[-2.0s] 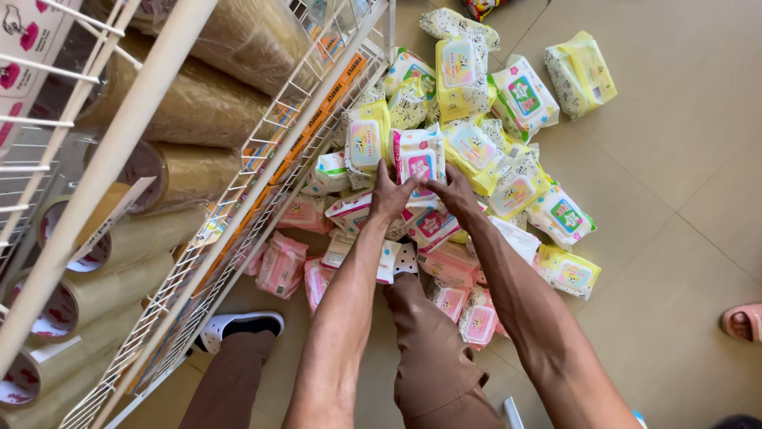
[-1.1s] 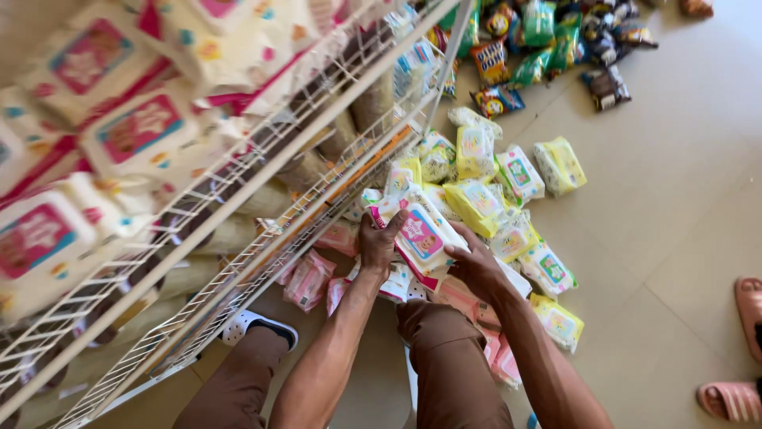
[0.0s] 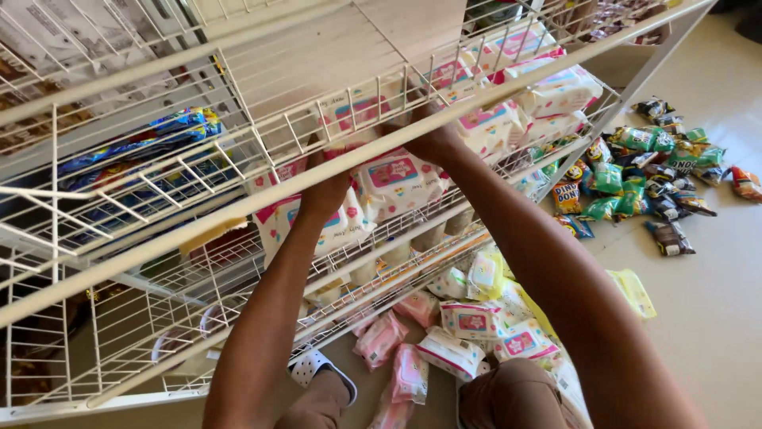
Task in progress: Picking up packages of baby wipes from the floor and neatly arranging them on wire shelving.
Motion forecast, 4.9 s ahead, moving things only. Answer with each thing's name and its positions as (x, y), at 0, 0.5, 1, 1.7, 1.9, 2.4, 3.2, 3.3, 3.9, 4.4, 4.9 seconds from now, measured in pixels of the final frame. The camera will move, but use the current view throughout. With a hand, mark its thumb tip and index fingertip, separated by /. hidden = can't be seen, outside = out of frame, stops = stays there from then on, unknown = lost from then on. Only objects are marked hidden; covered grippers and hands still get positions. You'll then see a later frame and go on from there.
white and pink baby wipes pack: (363, 122) (358, 110) (355, 108) (351, 118) (358, 112) (357, 99) hidden hidden hidden hidden (359, 137)
white and pink baby wipes pack: (473, 321) (473, 321) (473, 321) (473, 321) (473, 321) (473, 321) (473, 321) (473, 321) (481, 308) (479, 296) (449, 343)
left hand: (358, 159)/(332, 139) (357, 134)/(337, 133) (328, 122)/(325, 127) (310, 119)/(313, 123) (308, 118)/(312, 122) (313, 106)/(321, 115) (463, 301)/(462, 293) (447, 340)/(442, 336) (451, 369)/(448, 372) (445, 359)/(441, 358) (416, 339)/(423, 336)
right hand: (382, 135)/(397, 102) (379, 132)/(383, 100) (392, 128)/(391, 100) (386, 125)/(387, 94) (383, 126)/(383, 94) (386, 118)/(386, 90) (516, 236)/(515, 222) (517, 262)/(521, 249) (501, 294)/(510, 295) (488, 290)/(493, 288) (493, 295)/(487, 311)

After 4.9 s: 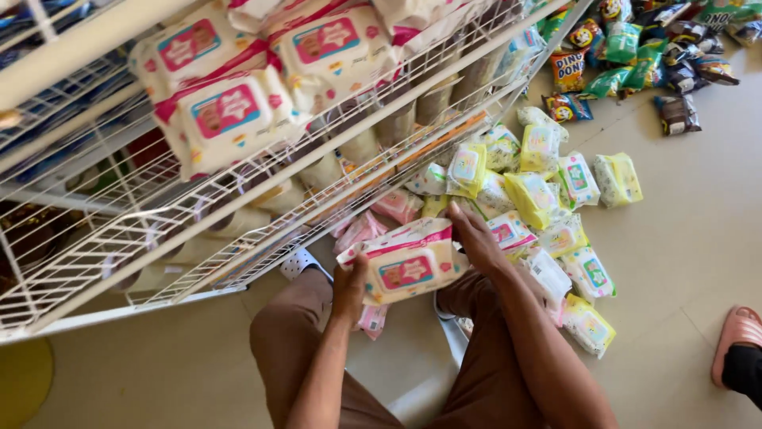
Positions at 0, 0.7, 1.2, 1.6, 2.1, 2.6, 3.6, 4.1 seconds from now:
white and pink baby wipes pack: (404, 262) (382, 269) (388, 271) (392, 276) (389, 263) (394, 243) (354, 262) (359, 265)
left hand: (367, 260)/(379, 256) (318, 280)/(345, 268) (326, 278)/(324, 258) (342, 284)/(339, 291) (320, 275)/(326, 272) (357, 284)/(351, 272) (331, 279)/(344, 252) (336, 278)/(344, 253)
right hand: (452, 213)/(445, 230) (439, 238)/(435, 242) (438, 254)/(426, 227) (437, 244)/(423, 239) (441, 240)/(430, 238) (449, 228)/(437, 221) (415, 258)/(411, 251) (422, 258)/(423, 257)

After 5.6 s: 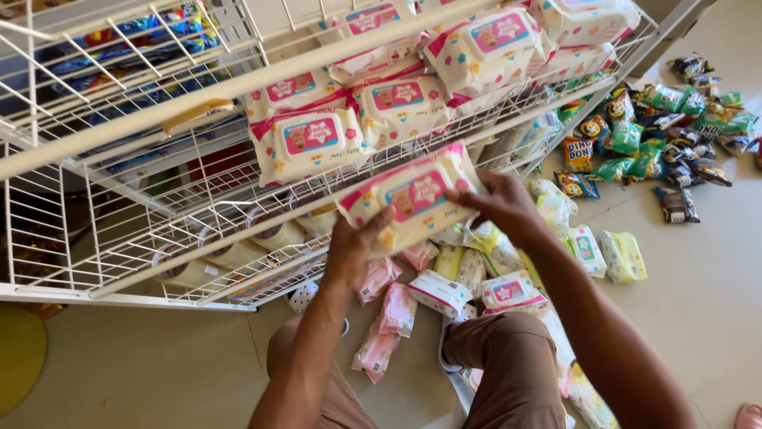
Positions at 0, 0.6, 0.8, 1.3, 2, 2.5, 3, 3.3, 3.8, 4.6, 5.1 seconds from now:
white and pink baby wipes pack: (411, 199) (395, 80) (389, 79) (386, 80) (395, 80) (390, 90) (385, 101) stops
white and pink baby wipes pack: (439, 293) (439, 293) (439, 293) (439, 293) (439, 293) (439, 293) (439, 293) (444, 289) (432, 284) (421, 287) (417, 346)
left hand: (391, 211)/(385, 189) (373, 94)/(349, 87) (372, 90)/(345, 85) (376, 100)/(356, 94) (374, 108)/(353, 103) (427, 252)/(431, 247) (447, 318)/(438, 309) (450, 314)/(442, 307) (433, 313)/(427, 306) (426, 311)/(403, 277) (391, 325)/(411, 323)
right hand: (452, 196)/(455, 192) (424, 85)/(457, 55) (422, 96)/(442, 60) (414, 111)/(428, 69) (402, 125)/(409, 69) (519, 180)/(521, 160) (487, 272)/(489, 272) (463, 301)/(466, 309) (444, 295)/(444, 302) (429, 286)/(423, 298) (471, 307)/(458, 295)

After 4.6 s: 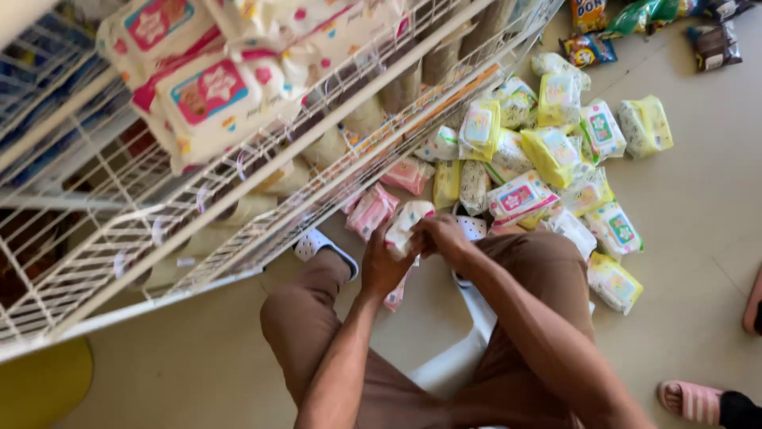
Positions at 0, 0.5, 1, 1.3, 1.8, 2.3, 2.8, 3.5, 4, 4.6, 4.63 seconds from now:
white and pink baby wipes pack: (407, 229) (410, 293) (414, 296) (411, 298) (422, 279) (427, 313) (434, 304) (438, 278) (436, 255) (437, 244) (437, 245)
left hand: (416, 253)/(386, 222) (378, 277)/(403, 269) (394, 283)/(408, 264) (390, 282)/(412, 268) (413, 304)/(414, 268) (412, 332)/(408, 287) (402, 316)/(411, 285) (374, 285)/(373, 276) (347, 265)/(356, 253) (375, 295)/(370, 278) (376, 291)/(370, 279)
right hand: (416, 226)/(413, 239) (458, 245)/(445, 233) (440, 246)/(444, 245) (436, 243)/(435, 242) (485, 217)/(475, 219) (443, 271)/(437, 261) (458, 244)/(441, 241) (474, 255)/(448, 227) (484, 232)/(462, 214) (489, 222)/(467, 202) (488, 222)/(466, 202)

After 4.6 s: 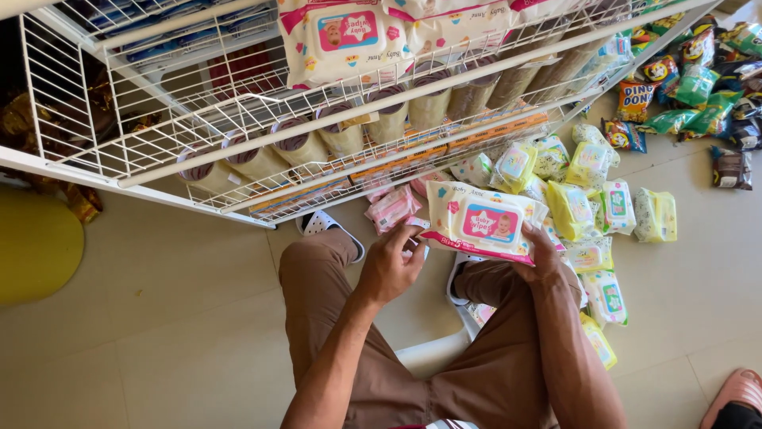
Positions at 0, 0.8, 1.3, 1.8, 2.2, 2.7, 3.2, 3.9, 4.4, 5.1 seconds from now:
white and pink baby wipes pack: (483, 223) (483, 216) (498, 208) (491, 215) (494, 213) (494, 215) (492, 216) (460, 232) (439, 235) (385, 103)
left hand: (420, 243)/(419, 231) (419, 229)/(418, 221) (397, 218)/(406, 220) (425, 219)/(427, 215) (432, 222)/(431, 218) (423, 226)/(428, 226) (417, 221)/(425, 233) (437, 231)/(434, 213) (421, 235)/(414, 223) (359, 136)/(345, 98)
right hand: (526, 224)/(508, 205) (526, 220)/(504, 203) (538, 223)/(520, 195) (530, 230)/(515, 201) (531, 226)/(515, 201) (535, 226)/(518, 200) (532, 226)/(514, 204) (499, 226)/(488, 213) (467, 244)/(468, 225) (428, 113)/(441, 101)

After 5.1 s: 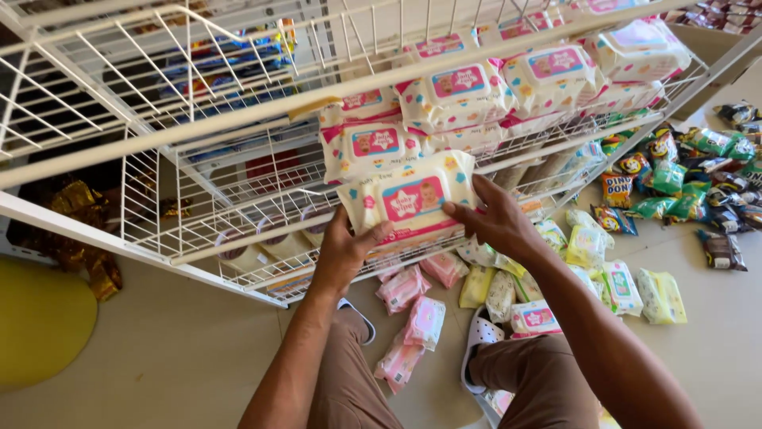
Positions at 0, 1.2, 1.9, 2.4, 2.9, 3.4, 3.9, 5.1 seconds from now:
white and pink baby wipes pack: (408, 199) (357, 70) (349, 78) (347, 73) (357, 78) (357, 78) hidden hidden
left hand: (389, 225)/(376, 195) (326, 80)/(316, 69) (326, 86)/(314, 78) (327, 93)/(314, 93) (387, 189)/(384, 172) (449, 333)/(446, 328) (429, 345)/(424, 344) (521, 306)/(518, 305)
right hand: (444, 207)/(453, 196) (363, 104)/(364, 76) (362, 93)/(362, 70) (367, 122)/(363, 93) (489, 220)/(487, 205) (572, 307)/(571, 298) (549, 330)/(547, 329) (571, 305)/(576, 303)

